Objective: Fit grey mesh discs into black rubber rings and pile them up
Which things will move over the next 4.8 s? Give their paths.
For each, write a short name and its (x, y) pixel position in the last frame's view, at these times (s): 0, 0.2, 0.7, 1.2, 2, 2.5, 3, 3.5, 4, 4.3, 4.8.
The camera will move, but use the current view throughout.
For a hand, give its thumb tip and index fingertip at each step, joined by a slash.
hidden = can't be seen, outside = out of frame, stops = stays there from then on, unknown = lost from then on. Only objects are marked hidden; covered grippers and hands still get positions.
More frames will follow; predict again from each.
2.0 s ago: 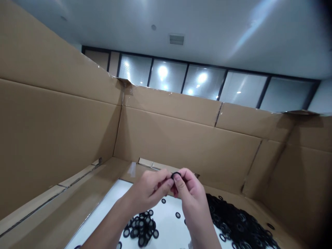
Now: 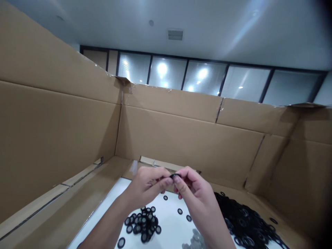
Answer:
black rubber ring with grey mesh disc: (175, 177) (175, 171) (174, 178) (173, 179) (175, 172) (174, 174) (170, 175) (168, 172) (169, 170) stops
left hand: (171, 179)/(170, 189) (172, 173)/(173, 182) (170, 180)/(168, 191) (170, 178)/(169, 182) (170, 171)/(172, 172) (171, 172)/(171, 173) (170, 171)/(168, 176) (173, 171)/(170, 175) (173, 170)/(172, 176) (167, 167)/(165, 172) (173, 169)/(170, 174)
right hand: (175, 175)/(173, 183) (176, 171)/(173, 177) (174, 175)/(172, 184) (173, 177)/(173, 184) (171, 173)/(173, 178) (168, 175)/(172, 180) (174, 169)/(172, 177) (175, 166)/(171, 175) (176, 166)/(171, 175) (173, 165)/(169, 174) (173, 165)/(170, 174)

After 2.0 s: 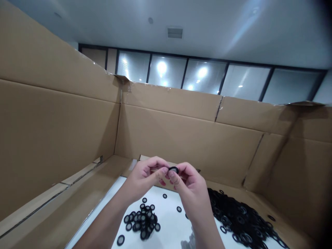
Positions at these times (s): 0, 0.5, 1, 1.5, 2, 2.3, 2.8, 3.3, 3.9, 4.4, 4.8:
black rubber ring with grey mesh disc: (173, 170) (172, 172) (169, 173) (167, 170) (168, 168) (164, 166) (165, 168) (165, 169) (166, 166) (164, 170) (159, 169)
left hand: (169, 169)/(171, 171) (169, 170)/(169, 171) (168, 169)/(166, 174) (171, 169)/(168, 173) (171, 168)/(170, 174) (166, 165)/(164, 170) (171, 167)/(168, 172) (170, 168)/(166, 172) (171, 166)/(168, 170) (167, 170)/(162, 174) (163, 170)/(160, 172)
right hand: (169, 171)/(172, 176) (166, 173)/(170, 178) (173, 167)/(171, 175) (173, 164)/(170, 173) (175, 164)/(169, 173) (171, 164)/(167, 172) (172, 164)/(168, 172) (170, 164)/(167, 170) (170, 164)/(168, 168) (169, 165)/(167, 172) (164, 166)/(164, 171)

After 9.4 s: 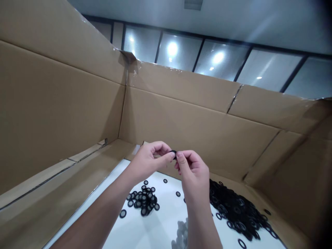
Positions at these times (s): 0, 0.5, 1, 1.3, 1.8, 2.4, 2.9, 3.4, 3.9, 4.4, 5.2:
left hand: (176, 155)/(172, 158) (177, 155)/(173, 157) (174, 157)/(170, 159) (173, 156)/(169, 160) (179, 152)/(176, 155) (181, 156)/(181, 155) (176, 154)/(176, 154) (173, 153)/(169, 155) (176, 153)/(177, 154) (176, 154)/(173, 157) (177, 156)/(176, 156)
right hand: (179, 152)/(176, 160) (178, 153)/(176, 161) (177, 152)/(174, 159) (175, 154)/(173, 160) (181, 151)/(178, 154) (186, 150)/(182, 155) (182, 152)/(178, 156) (176, 155)/(172, 158) (182, 152)/(178, 157) (174, 159)/(175, 148) (178, 158)/(173, 152)

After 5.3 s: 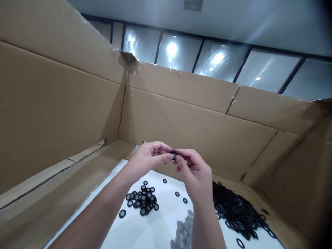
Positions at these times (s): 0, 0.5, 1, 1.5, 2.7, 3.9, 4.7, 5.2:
left hand: (175, 156)/(174, 154) (176, 155)/(172, 156) (176, 152)/(176, 155) (175, 155)/(173, 156) (174, 164)/(177, 157) stops
right hand: (178, 157)/(175, 152) (180, 155)/(179, 155) (178, 158)/(176, 147) (175, 157)/(174, 154) (171, 158)/(172, 162) (172, 158)/(177, 165) stops

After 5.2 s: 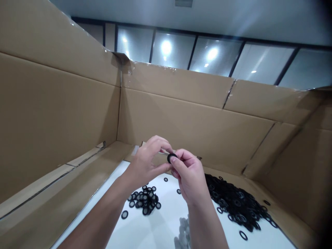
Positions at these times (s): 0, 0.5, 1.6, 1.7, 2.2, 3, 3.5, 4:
black rubber ring with grey mesh disc: (172, 158) (173, 159) (167, 152) (168, 154) (170, 156) (172, 156) (170, 154) (170, 154)
left hand: (172, 162)/(172, 153) (171, 162)/(172, 154) (171, 151)/(168, 141) (173, 154)/(170, 142) (174, 155)/(170, 143) (173, 154)/(171, 144) (171, 152)/(169, 144) (171, 153)/(169, 144)
right hand: (170, 156)/(176, 163) (170, 156)/(175, 163) (172, 159)/(169, 144) (173, 160)/(167, 147) (169, 158)/(169, 152) (170, 157)/(173, 151) (168, 159)/(166, 150) (169, 156)/(170, 151)

